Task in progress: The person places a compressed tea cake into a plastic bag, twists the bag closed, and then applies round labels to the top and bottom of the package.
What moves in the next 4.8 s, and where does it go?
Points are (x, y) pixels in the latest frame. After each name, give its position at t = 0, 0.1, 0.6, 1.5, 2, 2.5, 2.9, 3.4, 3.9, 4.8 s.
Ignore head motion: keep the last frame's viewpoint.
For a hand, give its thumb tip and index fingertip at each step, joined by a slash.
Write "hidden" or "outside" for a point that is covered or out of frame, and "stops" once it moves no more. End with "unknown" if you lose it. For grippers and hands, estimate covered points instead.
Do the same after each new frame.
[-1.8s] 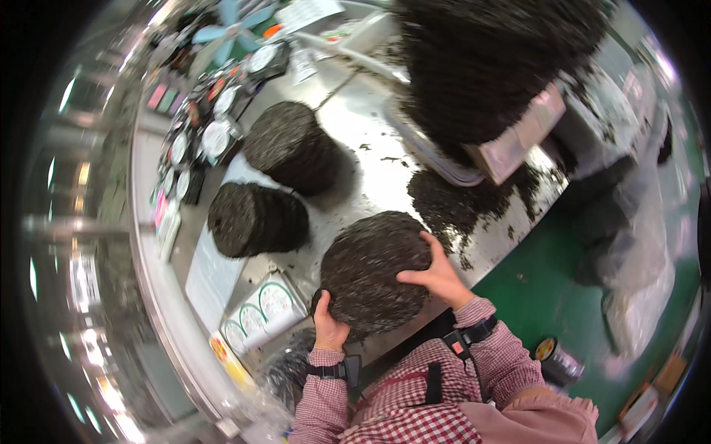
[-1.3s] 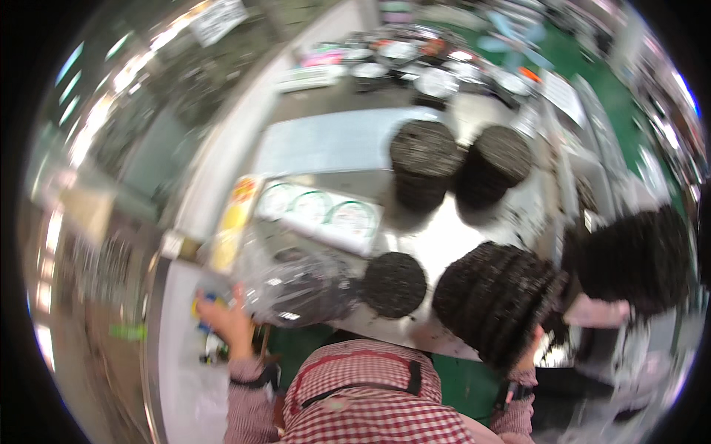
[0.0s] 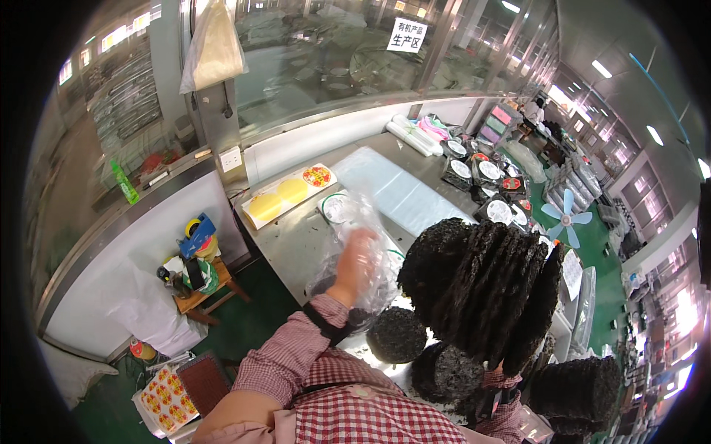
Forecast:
stack of dark round cakes: (480, 292) (476, 293) (370, 305) (352, 320) (353, 308) (356, 289) (359, 282) (380, 252) (392, 234) (385, 192)
clear plastic bag of dark cakes: (355, 269) (346, 275) (349, 262) (368, 260) (325, 265) (328, 263) (345, 252) (345, 248) (348, 248) (357, 209)
left hand: (372, 250)/(373, 243) (384, 273)/(386, 262) (323, 291)/(332, 279) (355, 274)/(348, 267) (289, 282)/(289, 284) (314, 313)/(312, 317) (313, 290)/(311, 294) (334, 273)/(332, 277) (369, 281)/(367, 280) (387, 240)/(385, 248)
right hand: (508, 315)/(483, 304) (495, 319)/(469, 309) (410, 316)/(394, 313) (380, 313)/(378, 304) (388, 307)/(374, 306) (390, 285)/(376, 288) (391, 272)/(384, 278) (398, 234)/(407, 247) (396, 204)/(419, 216) (393, 183)/(434, 195)

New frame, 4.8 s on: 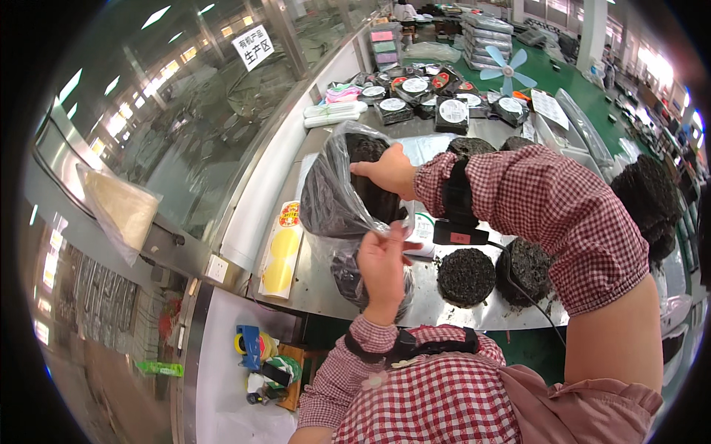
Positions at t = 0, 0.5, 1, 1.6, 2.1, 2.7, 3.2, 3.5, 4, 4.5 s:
stack of dark round cakes: (353, 186) (390, 238) (424, 250) (441, 300) (402, 286) (388, 240) hidden hidden hidden hidden
clear plastic bag of dark cakes: (347, 228) (364, 243) (437, 240) (472, 283) (452, 269) (399, 230) (357, 253) (366, 263) stops
stack of dark round cakes: (526, 272) (526, 272) (526, 272) (526, 272) (526, 272) (526, 272) (530, 263) (525, 270) (511, 271) (522, 268)
left hand: (394, 227)/(399, 234) (321, 176)/(332, 205) (333, 198)/(356, 203) (456, 204)/(471, 218) (438, 150)/(457, 169) (356, 141)/(384, 149) (295, 284)/(302, 280) (493, 287)/(484, 284) (503, 259)/(500, 260) (504, 255)/(490, 254)
right hand: (353, 174)/(393, 151) (359, 219)/(357, 183) (441, 233)/(408, 208) (466, 278)/(451, 258) (439, 270)/(411, 234) (442, 234)/(433, 224) (526, 280)/(546, 259) (560, 256)/(550, 257) (536, 264)/(550, 263) (548, 259)/(548, 257)

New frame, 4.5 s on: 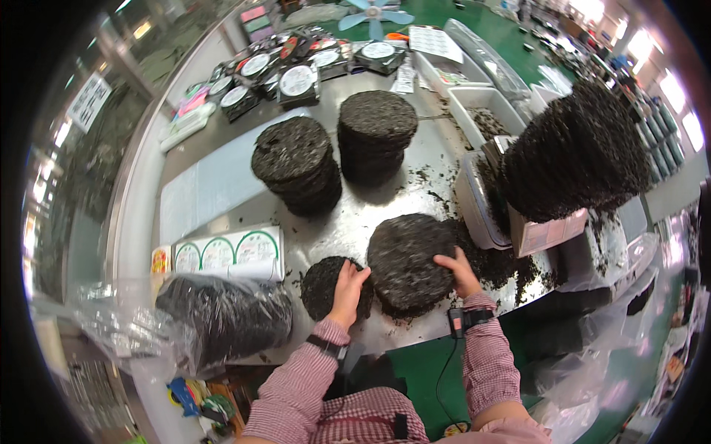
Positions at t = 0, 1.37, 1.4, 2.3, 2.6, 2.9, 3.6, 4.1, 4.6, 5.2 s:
clear plastic bag of dark cakes: (206, 320) (195, 317) (196, 319) (169, 286) (179, 293) (190, 281) (184, 277) (167, 315) (204, 296) (232, 326)
stack of dark round cakes: (412, 261) (195, 319) (198, 317) (209, 363) (196, 354) (196, 349) (189, 340) (155, 311) (165, 314) (196, 359)
left hand: (364, 268)/(353, 261) (155, 341)/(153, 331) (150, 337)/(148, 329) (138, 350)/(140, 342) (151, 365)/(158, 365) (193, 378)/(171, 360) (159, 360)/(155, 356) (127, 372)/(140, 376) (137, 322)/(155, 305) (157, 273)/(175, 274)
right hand: (438, 256)/(444, 244) (207, 277)/(212, 282) (210, 279)/(216, 283) (193, 318)/(208, 314) (201, 319)/(206, 319) (198, 305)/(202, 308) (198, 323)/(206, 319) (158, 291)/(184, 277) (149, 306)/(174, 301) (189, 337)/(168, 297)

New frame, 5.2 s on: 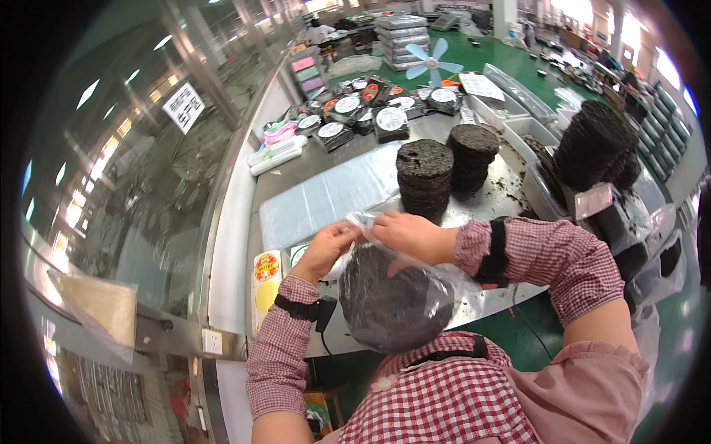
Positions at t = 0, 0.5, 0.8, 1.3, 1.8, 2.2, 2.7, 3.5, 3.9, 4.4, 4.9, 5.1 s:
clear plastic bag of dark cakes: (396, 289) (370, 245) (362, 254) (323, 303) (344, 290) (376, 278) (365, 302) (400, 316) (400, 290) (372, 255) (350, 275) (345, 267)
stack of dark round cakes: (394, 295) (374, 253) (358, 253) (298, 303) (320, 292) (359, 283) (361, 308) hidden hidden hidden hidden hidden
single dark round cake: hidden hidden (483, 250) (477, 295) (506, 243) (498, 246) (484, 219) (370, 281) (337, 215) (369, 244) (362, 275) (362, 245)
short stack of dark round cakes: (517, 265) (517, 265) (517, 265) (517, 265) (523, 246) (515, 246) (508, 221) (424, 306) (359, 237) hidden hidden hidden
left hand: (351, 227)/(362, 233) (258, 132)/(282, 129) (257, 166)/(273, 160) (197, 240)/(198, 232) (194, 220)/(208, 217) (333, 298)/(286, 291) (344, 392)/(311, 379) (341, 385)/(322, 365) (331, 279)/(319, 245) (303, 290)/(327, 286) (305, 147)/(323, 162) (278, 126)/(293, 142)
right hand: (392, 274)/(377, 238) (400, 213)/(380, 200) (475, 274)/(477, 246) (495, 318)/(488, 303) (519, 243)/(533, 250) (511, 247)/(527, 248) (501, 219)/(495, 212) (376, 236)/(373, 254) (337, 217)/(347, 216) (371, 234)/(357, 210) (369, 273)/(368, 250) (400, 253)/(400, 226)

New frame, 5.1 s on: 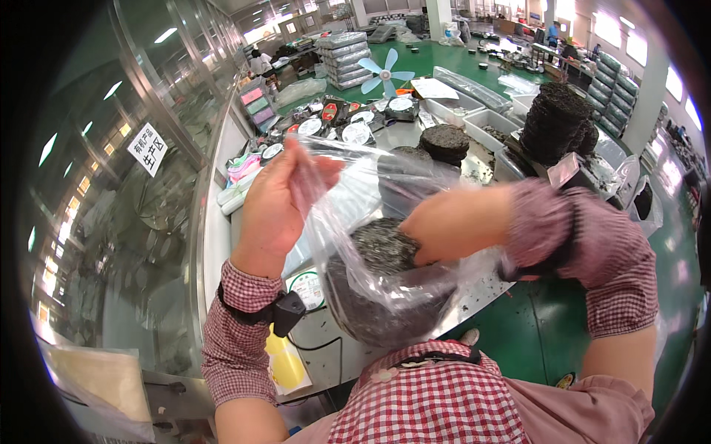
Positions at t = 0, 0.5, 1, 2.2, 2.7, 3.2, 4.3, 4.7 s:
clear plastic bag of dark cakes: (389, 277) (402, 284) (367, 296) (389, 313) (389, 307) (376, 314) (366, 274) (363, 279)
left hand: (287, 143)/(308, 159) (309, 206)/(351, 158) (246, 253)/(261, 262) (314, 345)/(322, 339) (321, 341)/(325, 338) (284, 343)/(298, 337) (377, 297)/(357, 257) (347, 256)/(352, 240)
right hand: (428, 253)/(418, 228) (374, 232)/(362, 210) (399, 206)/(399, 180) (474, 264)/(477, 260) (363, 329)/(356, 302) (447, 250)/(438, 261) (354, 280)/(343, 265) (343, 308)/(339, 255)

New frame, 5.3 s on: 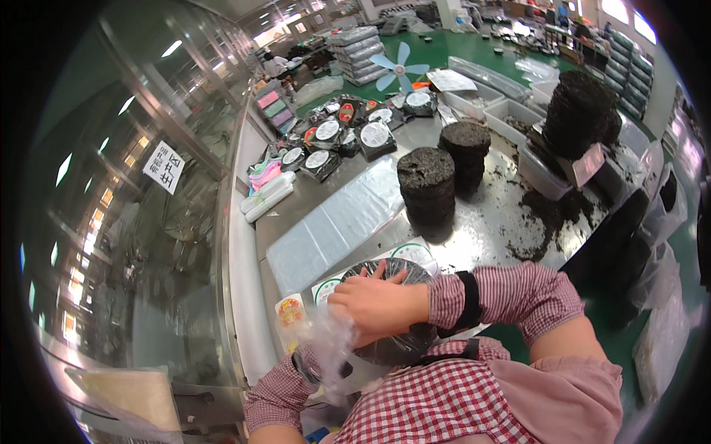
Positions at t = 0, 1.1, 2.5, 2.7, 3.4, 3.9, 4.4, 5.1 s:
clear plastic bag of dark cakes: (386, 313) (395, 317) (350, 335) (360, 334) (346, 341) (332, 332) (347, 344) (354, 352)
sheet of round green-and-white labels: (372, 263) (372, 263) (372, 263) (372, 263) (372, 263) (372, 263) (373, 286) (370, 278)
left hand: (407, 327)/(411, 280) (401, 290)/(389, 285) (365, 345)/(363, 331) (357, 361)/(356, 359) (341, 358)/(331, 355) (338, 349)/(320, 340) (342, 379)/(324, 370) (352, 386)/(331, 382)
right hand: (346, 330)/(332, 303) (355, 239)/(350, 229) (340, 315)/(340, 317) (313, 343)/(323, 348) (369, 355)/(354, 355) (375, 361)/(354, 351) (401, 307)/(398, 294) (385, 297)/(379, 293)

